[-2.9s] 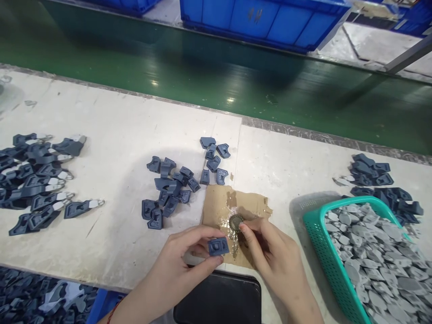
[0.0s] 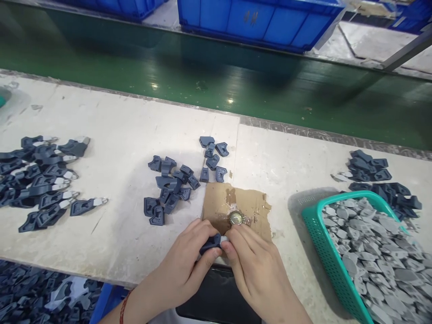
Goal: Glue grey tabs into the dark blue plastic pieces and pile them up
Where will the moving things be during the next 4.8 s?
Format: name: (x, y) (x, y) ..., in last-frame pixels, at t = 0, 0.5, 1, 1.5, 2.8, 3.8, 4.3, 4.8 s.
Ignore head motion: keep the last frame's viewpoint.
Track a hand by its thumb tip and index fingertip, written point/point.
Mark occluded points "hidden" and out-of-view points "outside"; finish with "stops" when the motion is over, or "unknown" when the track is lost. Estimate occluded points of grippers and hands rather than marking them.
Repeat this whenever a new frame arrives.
dark blue plastic piece: (211, 244) (185, 245) (93, 216) (99, 212) stops
grey tab: (223, 239) (192, 256) (104, 214) (113, 205) stops
dark blue plastic piece: (150, 206) (150, 206) (150, 206) (150, 206) (192, 228) (217, 236) stops
grey tab: hidden hidden hidden hidden (239, 221) (254, 222) (243, 233) (236, 240)
left hand: (216, 246)/(223, 246) (192, 263)/(197, 254) (120, 209)/(113, 214) (123, 196)/(116, 193) (189, 229)/(191, 216) (218, 240)/(222, 231) (218, 239)/(221, 228) (222, 238)/(222, 236)
right hand: (227, 239)/(227, 257) (315, 235)/(308, 227) (337, 233)/(342, 233) unknown

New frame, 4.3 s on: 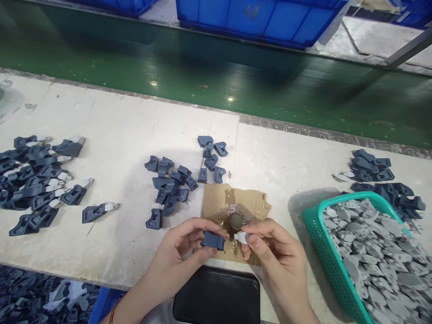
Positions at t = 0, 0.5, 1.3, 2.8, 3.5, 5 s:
dark blue plastic piece: (213, 240) (214, 244) (215, 245) (108, 210) (77, 219) (77, 219)
grey tab: (241, 238) (233, 245) (230, 246) (121, 199) (93, 206) (93, 206)
dark blue plastic piece: (155, 219) (155, 219) (155, 219) (155, 219) (155, 219) (214, 238)
grey tab: hidden hidden hidden hidden (341, 213) (262, 225)
left hand: (216, 242)/(218, 231) (219, 243)/(219, 239) (219, 244)/(219, 242) (124, 208)/(126, 194) (149, 228)/(150, 208) (222, 243)/(215, 226)
right hand: (246, 233)/(240, 234) (239, 241)/(236, 244) (231, 243)/(231, 250) (335, 217)/(330, 212) (329, 215)/(348, 214) (263, 219)/(262, 224)

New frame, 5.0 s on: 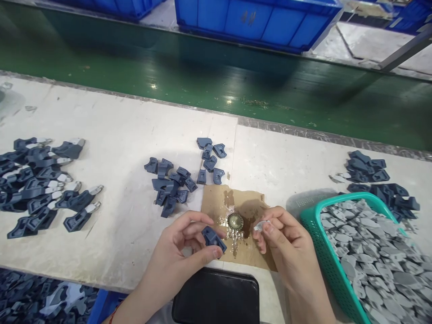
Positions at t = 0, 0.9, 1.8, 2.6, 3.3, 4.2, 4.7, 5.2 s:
dark blue plastic piece: (213, 238) (213, 234) (214, 241) (218, 244) (211, 253) (212, 263) (85, 206) (73, 222)
grey tab: (260, 226) (232, 220) (234, 239) (226, 245) (228, 248) (230, 259) (99, 193) (90, 211)
left hand: (221, 244)/(214, 227) (218, 239)/(222, 231) (216, 237)/(220, 256) (219, 239)/(221, 260) (226, 258)/(218, 267) (226, 268)/(224, 274) (101, 197)/(101, 186) (151, 215)/(151, 200)
right hand: (261, 220)/(261, 225) (237, 224)/(236, 233) (236, 232)/(237, 246) (227, 236)/(233, 258) (234, 242)/(228, 256) (231, 254)/(235, 278) (320, 216)/(318, 213) (321, 219)/(316, 218)

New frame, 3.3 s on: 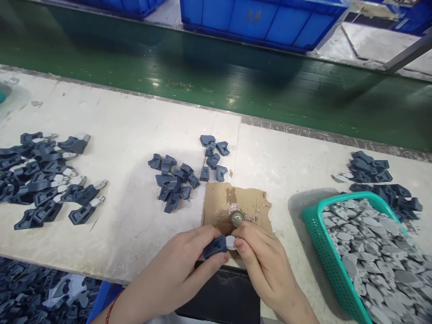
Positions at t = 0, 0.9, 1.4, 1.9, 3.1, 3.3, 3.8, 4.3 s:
dark blue plastic piece: (215, 247) (215, 256) (91, 199) (80, 214) stops
grey tab: (231, 242) (233, 253) (105, 187) (97, 204) stops
dark blue plastic piece: (172, 202) (172, 202) (172, 202) (172, 202) (208, 235) (209, 234) (213, 234) (211, 227)
grey tab: hidden hidden hidden hidden (275, 219) (263, 217) (262, 218) (259, 213)
left hand: (229, 253)/(220, 261) (229, 262)/(227, 268) (106, 191)/(106, 180) (155, 209)/(155, 195) (212, 235)/(210, 231) (218, 236)/(208, 232) (221, 237)/(222, 225) (215, 229)/(224, 223)
right hand: (237, 237)/(231, 251) (234, 248)/(238, 271) (322, 215)/(320, 212) (323, 217)/(318, 216) (279, 213)/(278, 220) (266, 211)/(261, 211) (266, 208)/(261, 218) (261, 210)/(255, 210)

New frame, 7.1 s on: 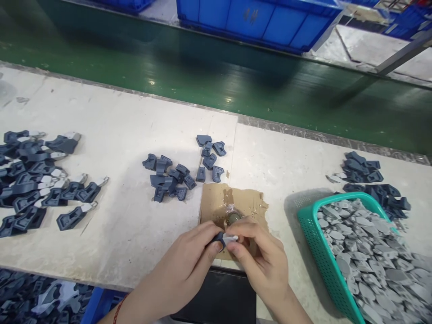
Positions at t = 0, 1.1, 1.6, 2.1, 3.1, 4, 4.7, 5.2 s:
dark blue plastic piece: (219, 239) (201, 240) (89, 197) (83, 199) stops
grey tab: (230, 238) (212, 228) (104, 185) (94, 185) stops
dark blue plastic piece: (159, 193) (159, 193) (159, 193) (158, 194) (211, 229) (210, 230) (213, 237) (213, 240)
grey tab: hidden hidden hidden (315, 217) (254, 222) (242, 222) (247, 236) (233, 244)
left hand: (221, 238)/(229, 250) (207, 239)/(209, 234) (104, 193)/(101, 189) (156, 202)/(154, 185) (214, 235)/(215, 219) (211, 233)/(213, 224) (218, 240)/(215, 227) (218, 238)/(220, 234)
right hand: (229, 240)/(226, 236) (237, 254)/(239, 212) (323, 222)/(316, 221) (308, 223)/(301, 204) (257, 213)/(254, 221) (244, 227)/(239, 223) (245, 238)/(248, 235) (233, 248)/(234, 244)

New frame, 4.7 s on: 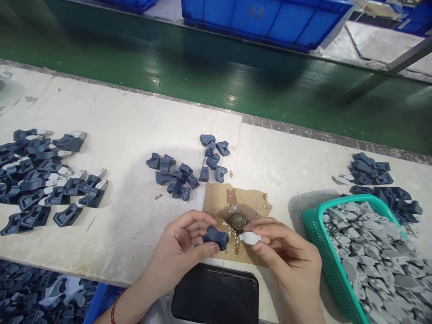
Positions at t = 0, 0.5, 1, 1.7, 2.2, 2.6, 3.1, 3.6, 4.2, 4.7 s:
dark blue plastic piece: (216, 238) (215, 241) (213, 241) (215, 262) (161, 223) (93, 194) (99, 196) stops
grey tab: (250, 238) (236, 245) (231, 243) (231, 261) (178, 215) (110, 185) (113, 185) stops
dark blue plastic piece: (174, 186) (174, 186) (174, 186) (174, 186) (174, 186) (174, 186) (174, 186) (168, 188) (202, 234) (205, 231)
grey tab: hidden hidden hidden hidden hidden (335, 214) (293, 222) (267, 219) (238, 224) (238, 223)
left hand: (221, 241)/(217, 227) (221, 239)/(222, 234) (223, 238)/(220, 236) (220, 265)/(224, 262) (169, 223)/(171, 211) (110, 192)/(106, 184) (166, 200)/(175, 185) (168, 192)/(161, 191) (203, 234)/(210, 218) (216, 236)/(220, 223)
right hand: (248, 239)/(251, 236) (236, 249)/(237, 245) (232, 245)/(230, 246) (233, 262)/(230, 261) (319, 227)/(315, 217) (333, 212)/(330, 210) (297, 219)/(293, 214) (266, 217)/(258, 213) (243, 228)/(241, 233) (243, 228)/(240, 232)

